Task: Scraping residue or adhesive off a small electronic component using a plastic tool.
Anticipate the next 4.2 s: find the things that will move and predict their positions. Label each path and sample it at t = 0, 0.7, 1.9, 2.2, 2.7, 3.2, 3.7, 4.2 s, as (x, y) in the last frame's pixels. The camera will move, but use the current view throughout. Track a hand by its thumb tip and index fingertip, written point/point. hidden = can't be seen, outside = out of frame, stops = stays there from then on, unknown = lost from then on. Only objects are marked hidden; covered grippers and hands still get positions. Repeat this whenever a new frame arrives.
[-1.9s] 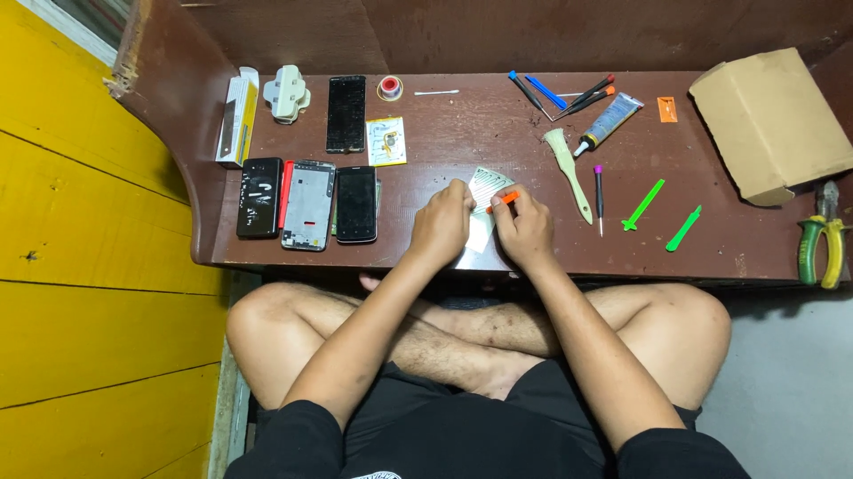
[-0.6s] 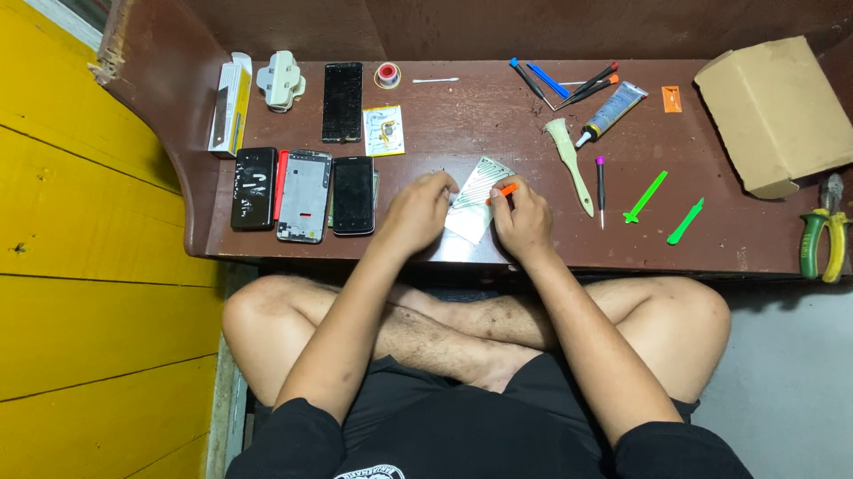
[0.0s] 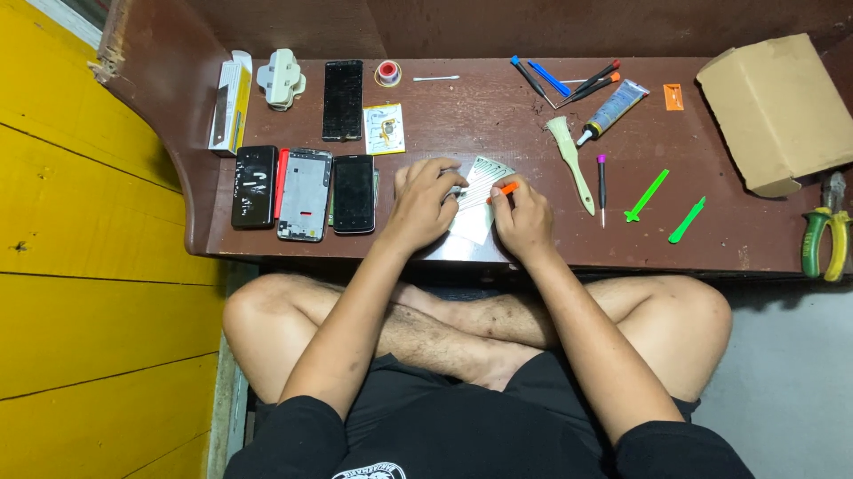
orange plastic scraper tool: (507, 190) (505, 189) (502, 192) (502, 192) (502, 193) (503, 193) (519, 187) (526, 181)
left hand: (450, 199)/(463, 187) (463, 204)/(456, 206) (438, 217)/(438, 209) (439, 225)/(434, 227) (441, 171)/(441, 165) (419, 180)/(440, 144) (457, 223)/(468, 197) (474, 205)/(475, 204)
right hand: (498, 191)/(498, 192) (496, 191)/(498, 193) (492, 192)/(493, 195) (490, 194)/(493, 195) (491, 194)/(494, 194) (491, 194)/(494, 195) (510, 183)/(507, 185) (513, 183)/(515, 179)

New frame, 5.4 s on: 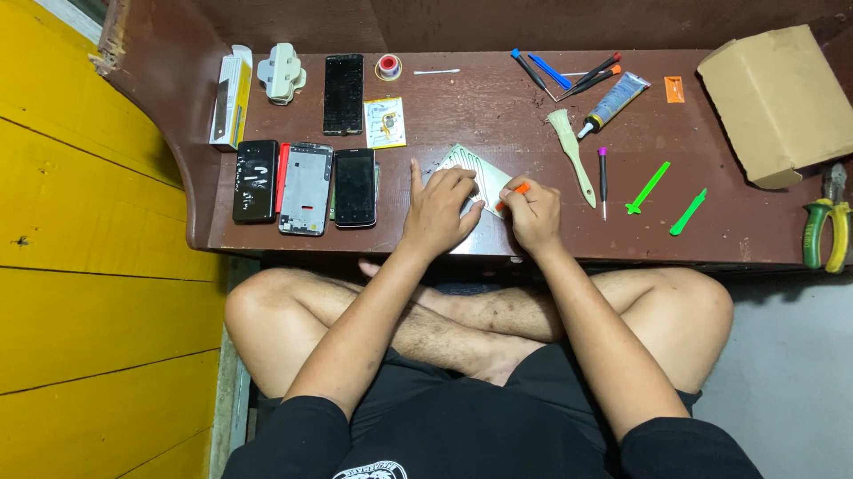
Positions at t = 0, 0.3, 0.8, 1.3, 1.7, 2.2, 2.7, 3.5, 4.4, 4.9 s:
orange plastic scraper tool: (516, 193) (512, 196) (516, 200) (513, 227) stops
right hand: (505, 192)/(503, 202) (502, 195)/(501, 207) (503, 201)/(507, 194) (499, 222)/(508, 226) (497, 223)/(507, 228) (496, 223)/(508, 227) (495, 221)/(507, 227) (497, 219)/(503, 220) stops

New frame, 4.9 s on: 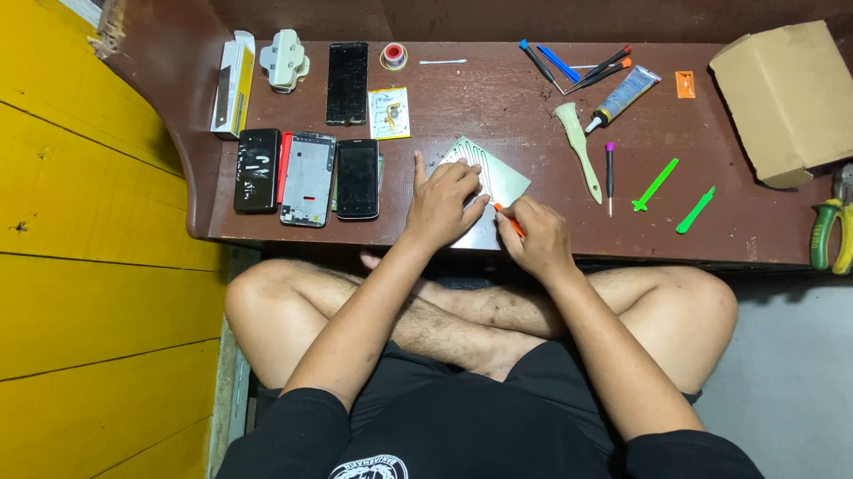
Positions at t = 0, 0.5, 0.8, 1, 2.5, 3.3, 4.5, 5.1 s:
left hand: (486, 197)/(475, 195) (486, 197)/(475, 194) (485, 197)/(476, 195) (486, 197)/(476, 195) (482, 166)/(481, 169) (481, 167)/(480, 170) (490, 186)/(486, 188) (491, 183)/(490, 182)

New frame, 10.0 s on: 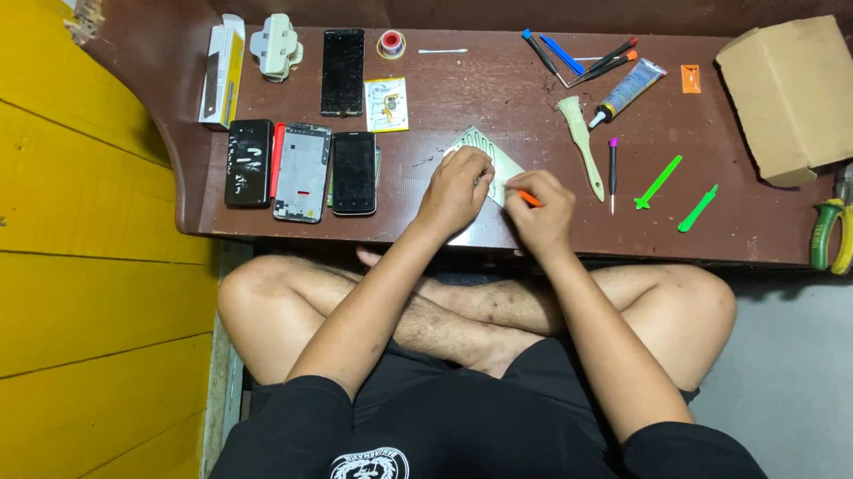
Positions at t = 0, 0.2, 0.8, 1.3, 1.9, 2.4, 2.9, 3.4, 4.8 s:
orange plastic scraper tool: (526, 197) (531, 189) (529, 189) (533, 193) (522, 198) (516, 199) (521, 198) (515, 202) (504, 199)

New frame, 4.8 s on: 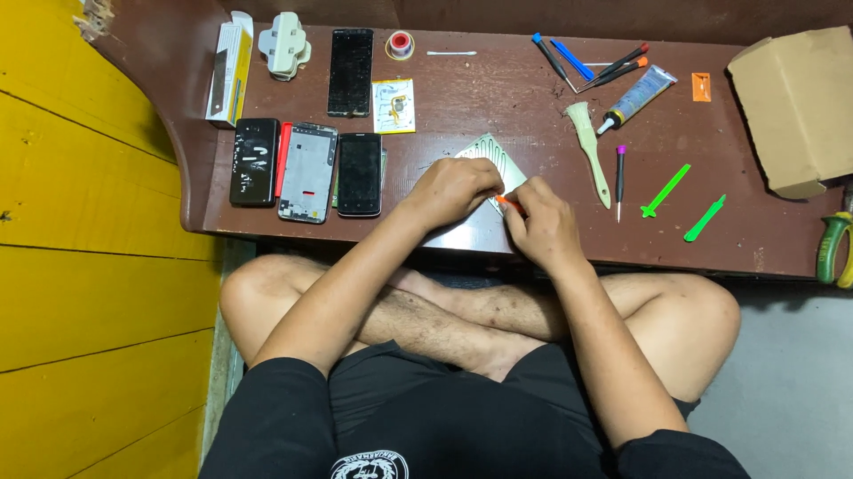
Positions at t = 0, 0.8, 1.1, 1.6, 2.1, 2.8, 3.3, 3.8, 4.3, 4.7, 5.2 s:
orange plastic scraper tool: (509, 204) (539, 186) (534, 188) (513, 195) (511, 198) (513, 194) (513, 195) (538, 172) (533, 184) (534, 182) (545, 173)
left hand: (493, 190)/(497, 188) (494, 193)/(498, 181) (497, 186)/(497, 186) (496, 169)/(498, 174) (492, 165)/(491, 167) (471, 150)/(469, 144) (440, 136)/(450, 124) (462, 144)/(458, 135) (480, 167)/(480, 153) (485, 172)/(481, 158) (491, 185)/(486, 169)
right hand: (507, 206)/(509, 202) (534, 182)/(531, 179) (529, 185)/(528, 182) (510, 198)/(511, 195) (507, 199)/(510, 199) (511, 197)/(511, 193) (513, 197)/(512, 193) (539, 185)/(525, 179) (522, 187)/(523, 187) (523, 187)/(523, 185) (540, 190)/(533, 167)

